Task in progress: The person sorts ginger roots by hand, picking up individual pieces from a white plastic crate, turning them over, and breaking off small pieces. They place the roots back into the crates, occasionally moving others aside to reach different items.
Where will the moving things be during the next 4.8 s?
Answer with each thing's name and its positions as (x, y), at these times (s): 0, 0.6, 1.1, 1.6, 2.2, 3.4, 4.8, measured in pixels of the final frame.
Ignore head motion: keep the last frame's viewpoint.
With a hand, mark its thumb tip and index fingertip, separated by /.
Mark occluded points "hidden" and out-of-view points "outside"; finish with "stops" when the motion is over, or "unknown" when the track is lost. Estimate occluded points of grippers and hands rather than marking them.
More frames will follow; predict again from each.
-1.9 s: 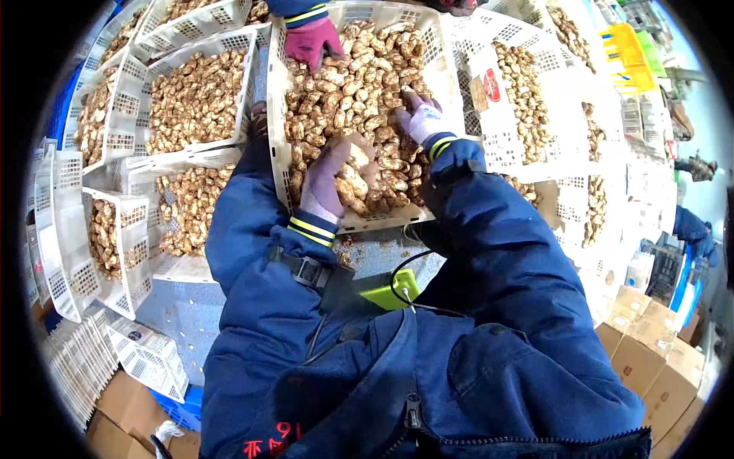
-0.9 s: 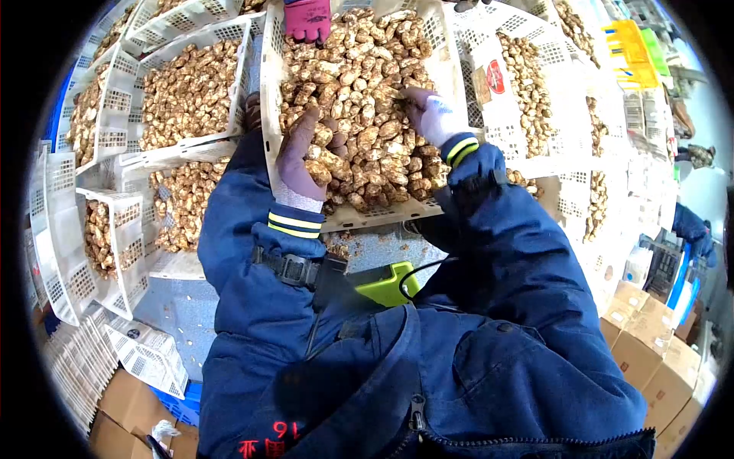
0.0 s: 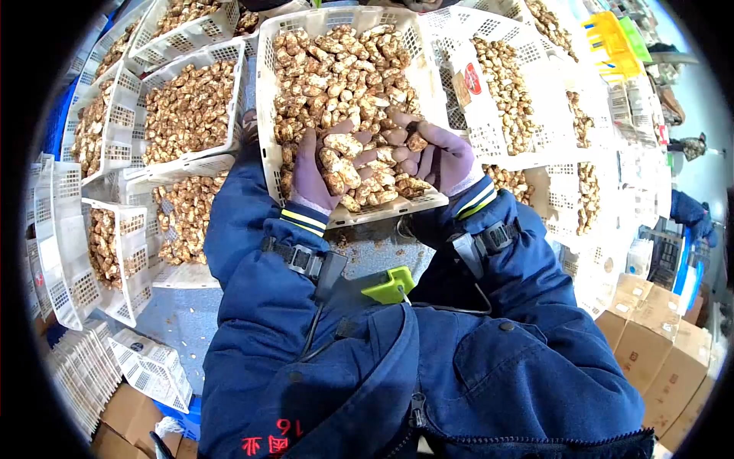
handful of ginger roots: (416, 142) (405, 133) (353, 176) (329, 175) (335, 162) (305, 151) (309, 156)
left hand: (310, 127)/(350, 125) (245, 116)/(275, 106) (351, 161)/(356, 151) (338, 147)/(346, 144) (332, 145)/(338, 137) (283, 126)/(298, 128) (292, 127)/(305, 134)
right hand: (429, 124)/(402, 120) (406, 146)/(395, 130) (413, 138)/(407, 129) (377, 135)/(369, 120) (369, 114)/(353, 100) (347, 177)/(343, 141) (390, 100)/(386, 91)

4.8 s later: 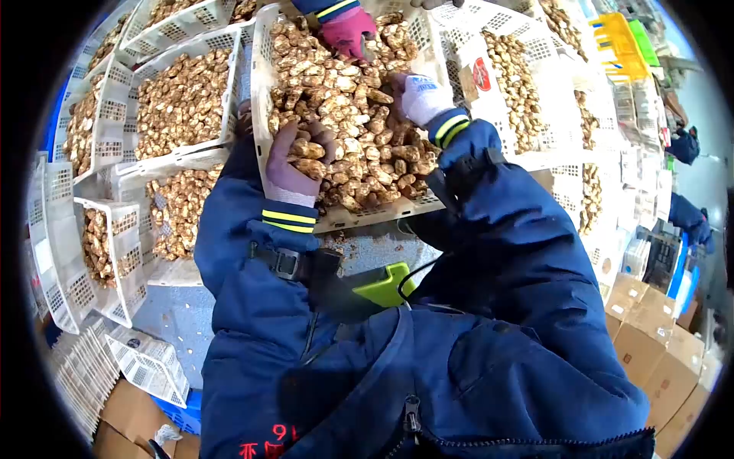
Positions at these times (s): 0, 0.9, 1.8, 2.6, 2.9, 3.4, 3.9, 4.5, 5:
handful of ginger roots: (307, 157) (336, 164) (362, 178) (354, 172) (348, 171) (225, 216) hidden hidden hidden
left hand: (289, 125)/(303, 133) (333, 139)/(342, 132) (348, 137)/(387, 141) (352, 147)/(369, 137) (339, 146)/(361, 129) (190, 185)/(208, 158) (94, 188)/(114, 170) (353, 197)/(347, 194) (361, 195)/(364, 178)
right hand: (396, 95)/(391, 84) (350, 83)/(349, 75) (415, 163)/(392, 138) (399, 143)/(389, 133) (399, 146)/(388, 137) (397, 148)/(387, 142) (397, 150)/(389, 142) (411, 164)/(422, 153) (386, 153)/(403, 120)

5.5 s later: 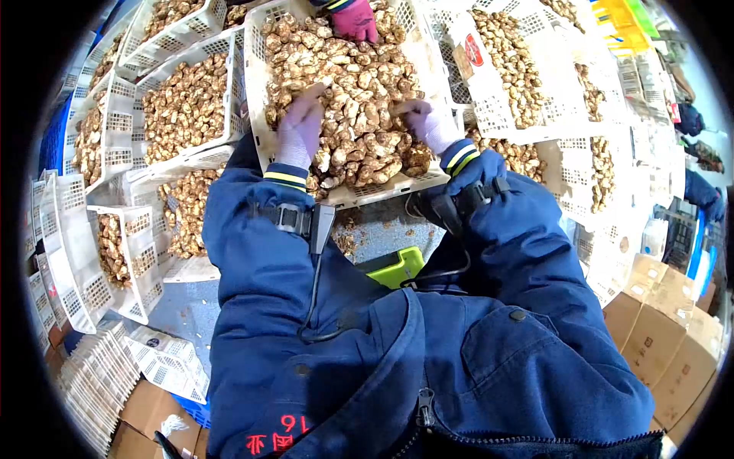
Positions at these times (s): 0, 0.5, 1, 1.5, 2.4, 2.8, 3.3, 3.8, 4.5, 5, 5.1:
handful of ginger roots: hidden hidden hidden hidden (327, 165) (343, 156) (250, 145) hidden hidden hidden hidden
left hand: (315, 106)/(318, 89) (329, 155)/(337, 141) (341, 151)/(344, 141) (332, 147)/(336, 137) (331, 143)/(339, 134) (325, 135)/(355, 121) (202, 156)/(251, 115) (369, 160)/(371, 141) (255, 151)/(279, 131) (298, 139)/(307, 132) (300, 139)/(308, 133)
right hand: (404, 120)/(396, 112) (386, 135)/(386, 128) (374, 150)/(378, 138) (365, 148)/(370, 140) (384, 129)/(382, 123) (404, 132)/(399, 122) (390, 159)/(382, 155) (377, 137)/(375, 134) (396, 142)/(389, 127) (381, 145)/(375, 119) (382, 142)/(376, 121)

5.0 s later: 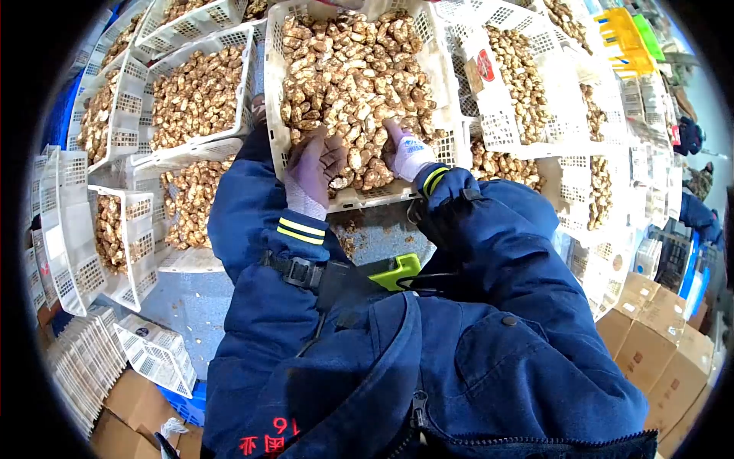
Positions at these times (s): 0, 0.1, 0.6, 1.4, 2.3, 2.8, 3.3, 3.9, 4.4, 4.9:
handful of ginger roots: hidden hidden hidden hidden (361, 156) (366, 170) (349, 181) (216, 188) (339, 154) (334, 161)
long ginger root: hidden hidden hidden hidden (401, 138) (408, 153) (396, 145) (155, 160) hidden hidden
left hand: (315, 136)/(324, 130) (317, 136)/(324, 131) (333, 141)/(338, 137) (339, 150)/(339, 145) (349, 134)/(370, 128) (348, 141)/(368, 139) (337, 144)/(356, 142) (181, 175)/(214, 124) (295, 129)/(335, 113) (310, 134)/(338, 128)
right hand: (391, 150)/(388, 125) (393, 148)/(388, 126) (391, 148)/(385, 133) (387, 170)/(385, 157) (405, 152)/(394, 130) (412, 134)/(391, 124) (414, 162)/(386, 110) (405, 165)/(403, 154) (368, 183)/(379, 172) (371, 178)/(376, 165)

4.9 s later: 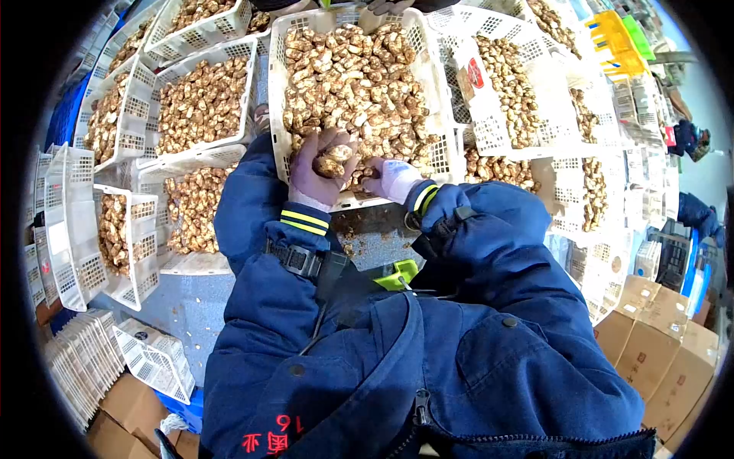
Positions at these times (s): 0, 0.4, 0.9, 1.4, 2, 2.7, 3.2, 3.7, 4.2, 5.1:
handful of ginger roots: (333, 161) (209, 102) hidden hidden hidden hidden hidden hidden hidden hidden
handful of ginger roots: hidden hidden hidden hidden (340, 156) (354, 154) (350, 146) (353, 164) (353, 161) (318, 161)
thick pale ginger root: hidden hidden hidden hidden hidden hidden hidden (372, 122) (362, 136) hidden
left hand: (311, 136)/(336, 131) (211, 118)/(247, 98) (325, 139)/(333, 128) (339, 133)/(350, 136) (336, 139)/(342, 135) (356, 145)/(364, 132) (339, 129)/(357, 124) (368, 171)/(367, 142) (363, 146)/(363, 129) (315, 148)/(315, 132)
right hand: (367, 180)/(373, 169) (383, 162)/(368, 144) (427, 133)/(419, 121) (396, 134)/(395, 126) (397, 130)/(396, 122) (381, 117)/(379, 114) (384, 131)/(384, 121) (390, 136)/(383, 119) (428, 118)/(419, 106) (402, 155)/(400, 143)

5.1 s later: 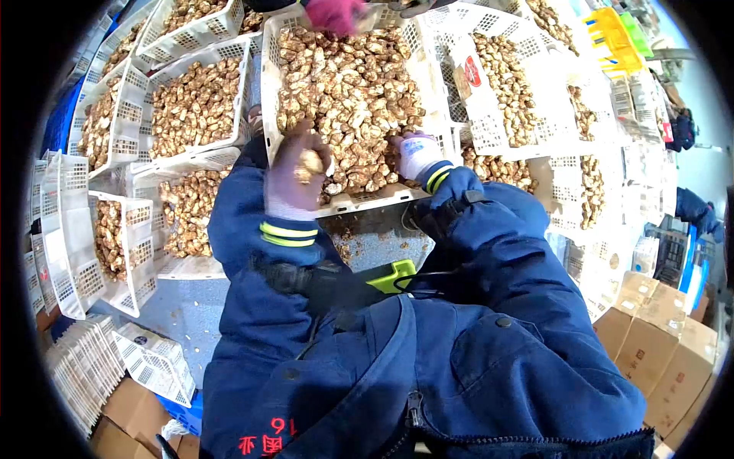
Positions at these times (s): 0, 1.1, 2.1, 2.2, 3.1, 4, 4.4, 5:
handful of ginger roots: (312, 166) (351, 176) (353, 179) (309, 170) (333, 168) (343, 173) (343, 172) (355, 171)
brown ginger root: hidden hidden (348, 141) (298, 127) hidden hidden hidden hidden
left hand: (309, 153)/(308, 137) (351, 181)/(360, 156) (354, 171)/(355, 155) (304, 154)/(307, 137) (308, 138)/(341, 138) (349, 154)/(353, 139) (344, 156)/(343, 134) (326, 135)/(366, 133)
right hand: (399, 157)/(396, 144) (418, 128)/(404, 125) (432, 124)/(422, 122) (438, 124)/(430, 121) (394, 118)/(396, 110) (391, 139)/(374, 119) (381, 148)/(368, 133) (397, 128)/(390, 98)

